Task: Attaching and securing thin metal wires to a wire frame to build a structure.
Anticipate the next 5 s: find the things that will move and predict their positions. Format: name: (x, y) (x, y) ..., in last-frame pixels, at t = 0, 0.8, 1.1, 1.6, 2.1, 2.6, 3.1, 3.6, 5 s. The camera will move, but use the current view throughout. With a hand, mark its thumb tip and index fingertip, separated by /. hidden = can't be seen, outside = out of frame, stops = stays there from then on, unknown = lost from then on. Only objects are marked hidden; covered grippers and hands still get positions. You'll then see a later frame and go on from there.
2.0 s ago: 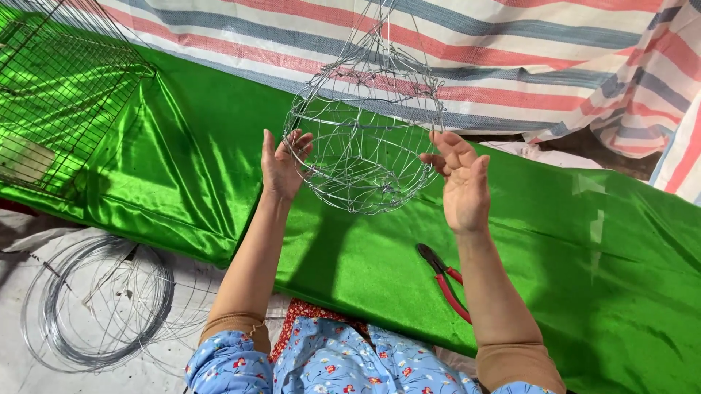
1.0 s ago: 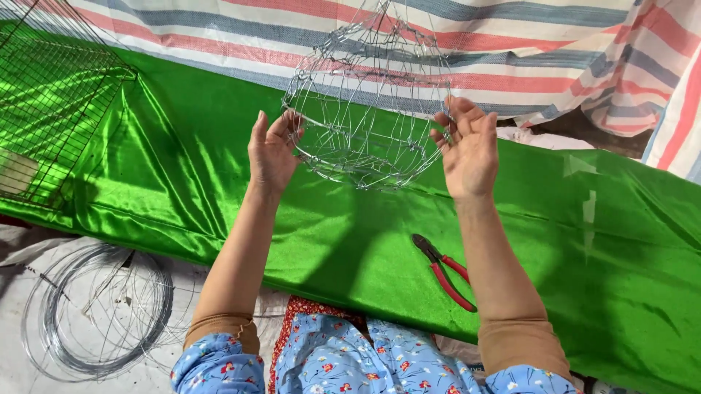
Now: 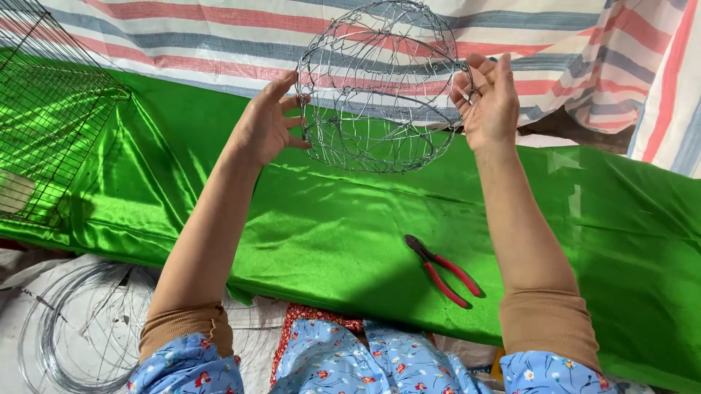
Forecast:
round silver wire frame: (379, 88) (390, 87) (398, 67) (360, 132) (352, 143) (353, 147) (378, 174) (363, 193) (317, 195)
left hand: (289, 81)/(294, 71) (294, 65)/(298, 54) (275, 105)/(288, 99) (274, 149)/(317, 136) (277, 155)/(308, 137) (287, 170)/(307, 139) (301, 202)/(320, 163) (287, 216)/(307, 189) (273, 217)/(286, 200)
right hand: (506, 59)/(470, 60) (506, 56)/(479, 71) (515, 99)/(484, 103) (436, 195)/(430, 206) (427, 202)/(425, 211) (441, 191)/(459, 174) (474, 210)/(459, 178) (467, 224)/(449, 191) (413, 224)/(411, 192)

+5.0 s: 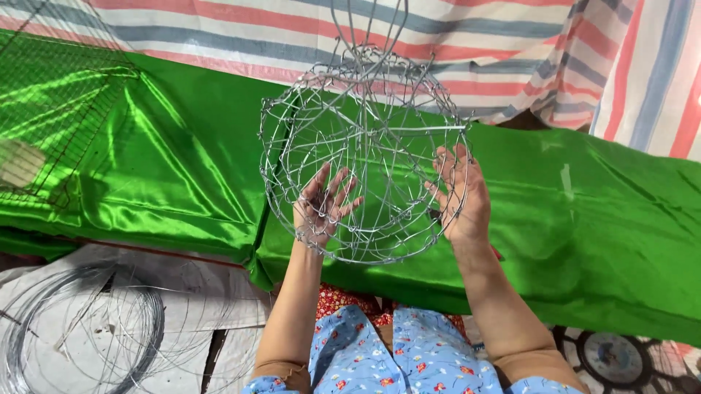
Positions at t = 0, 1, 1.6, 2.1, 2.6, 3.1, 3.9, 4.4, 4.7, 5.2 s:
round silver wire frame: (366, 156) (413, 128) (423, 127) (434, 139) (436, 136) (424, 134) (412, 127) (427, 132) stops
left hand: (315, 184)/(328, 167) (355, 152)/(366, 137) (373, 151)/(388, 140) (370, 160)/(380, 149) (369, 159)/(379, 147) (356, 158)/(359, 146) (398, 134)/(393, 105) (411, 142)/(414, 129) (414, 141)/(414, 127) (417, 145)/(411, 124)
right hand: (472, 169)/(459, 148) (521, 141)/(504, 121) (501, 173)/(469, 160) (490, 171)/(454, 157) (491, 173)/(454, 158) (473, 174)/(446, 162) (444, 180)/(432, 178) (491, 166)/(494, 156) (442, 153)/(439, 144) (454, 154)/(453, 144)

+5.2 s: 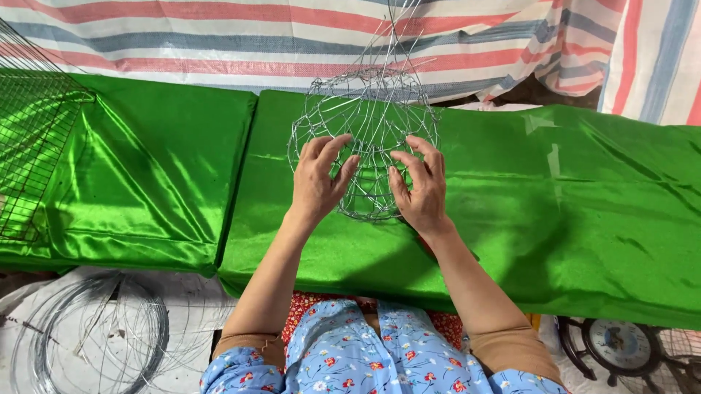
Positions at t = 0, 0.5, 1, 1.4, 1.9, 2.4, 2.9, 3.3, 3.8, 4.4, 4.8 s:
round silver wire frame: (365, 142) (366, 136) (368, 137) (366, 140) (368, 146) (381, 134) (390, 132) (389, 133) (393, 129) (401, 125) (395, 147)
left hand: (356, 157)/(347, 134) (305, 186)/(297, 169) (352, 193)/(342, 178) (351, 198)/(347, 184) (349, 212)/(351, 197) (357, 212)/(345, 190) (387, 202)/(369, 182) (376, 203)/(373, 185) (348, 194)/(340, 178) (370, 182)/(359, 164) (379, 177)/(360, 147)
right hand: (394, 164)/(392, 154) (393, 150)/(402, 162) (409, 135)/(410, 151) (391, 145)/(400, 162) (372, 163)/(398, 168) (413, 122)/(434, 134) (438, 114)/(457, 130) (437, 115)/(458, 127) (451, 109)/(469, 119) (471, 103)/(483, 112) (488, 128)/(479, 135)

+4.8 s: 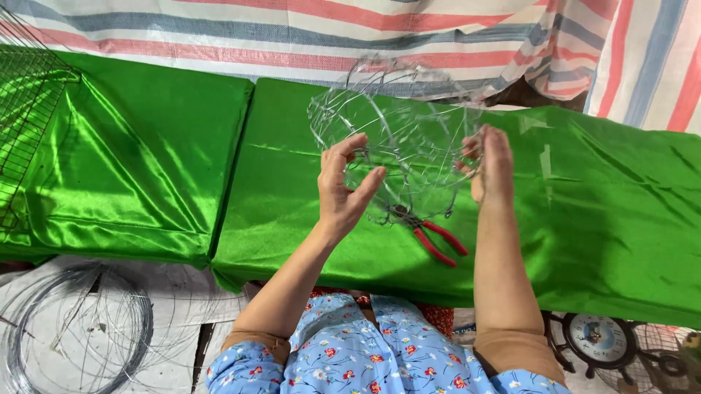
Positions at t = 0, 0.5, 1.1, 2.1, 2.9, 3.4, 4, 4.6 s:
round silver wire frame: (396, 139) (393, 147) (394, 145) (395, 141) (397, 145) (399, 147) (401, 146) (412, 141)
left hand: (381, 168)/(363, 137) (364, 169)/(365, 145) (384, 164)/(368, 149) (363, 148)/(373, 140) (371, 151)/(374, 155) (371, 149)/(376, 157) (357, 146)/(365, 143) (404, 199)/(373, 151)
right hand: (488, 124)/(478, 131) (388, 178)/(394, 134) (380, 169)/(383, 139) (387, 158)/(382, 141) (376, 159)/(386, 151) (379, 165)/(390, 155) (383, 170)/(393, 147) (408, 159)/(415, 136)

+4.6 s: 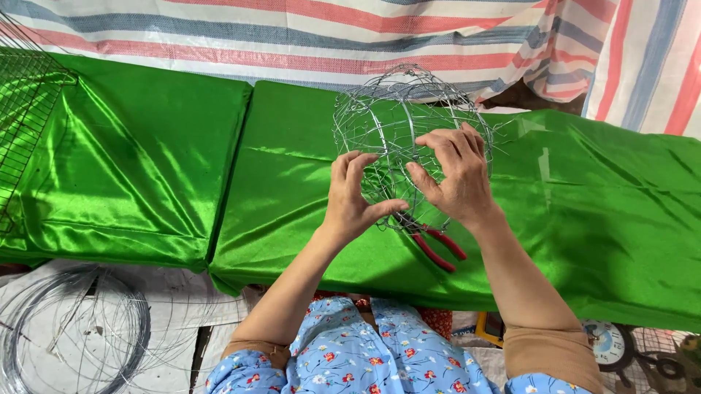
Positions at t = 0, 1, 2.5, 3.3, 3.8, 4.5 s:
round silver wire frame: (413, 146) (415, 145) (415, 149) (415, 150) (420, 150) (426, 154)
left hand: (405, 204)/(374, 156) (398, 202)/(366, 163) (405, 167)/(405, 155) (392, 171)/(396, 160) (363, 174)/(366, 162) (371, 191)/(351, 166)
right hand: (408, 164)/(416, 141) (407, 167)/(418, 140) (416, 164)/(425, 154) (418, 163)/(428, 158) (434, 164)/(436, 150) (456, 167)/(459, 161)

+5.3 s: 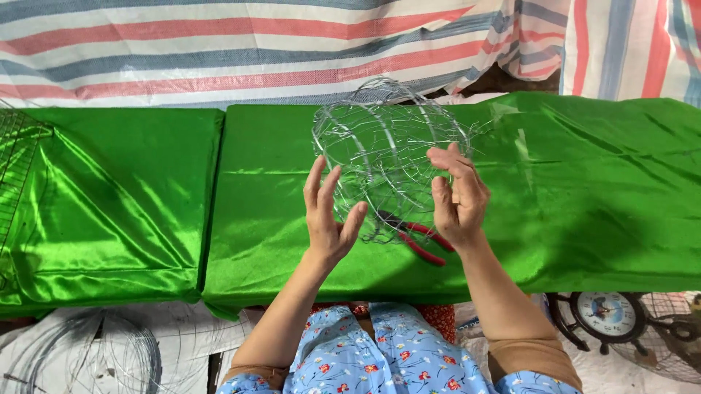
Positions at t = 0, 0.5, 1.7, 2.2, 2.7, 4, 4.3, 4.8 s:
round silver wire frame: (391, 160) (369, 168) (317, 160) (322, 156) (310, 157) (316, 154) stops
left hand: (366, 202)/(339, 168) (360, 205)/(346, 176) (288, 223)/(266, 207) (296, 217)/(278, 202) (288, 219)/(272, 207) (276, 271)/(257, 258) (260, 336)/(238, 329) (235, 352)/(224, 365)
right hand: (437, 179)/(429, 163) (422, 210)/(425, 194) (383, 173)/(396, 155) (372, 164)/(393, 139) (381, 156)/(386, 140) (389, 178)/(395, 164) (388, 184)/(394, 173) (404, 190)/(408, 179)

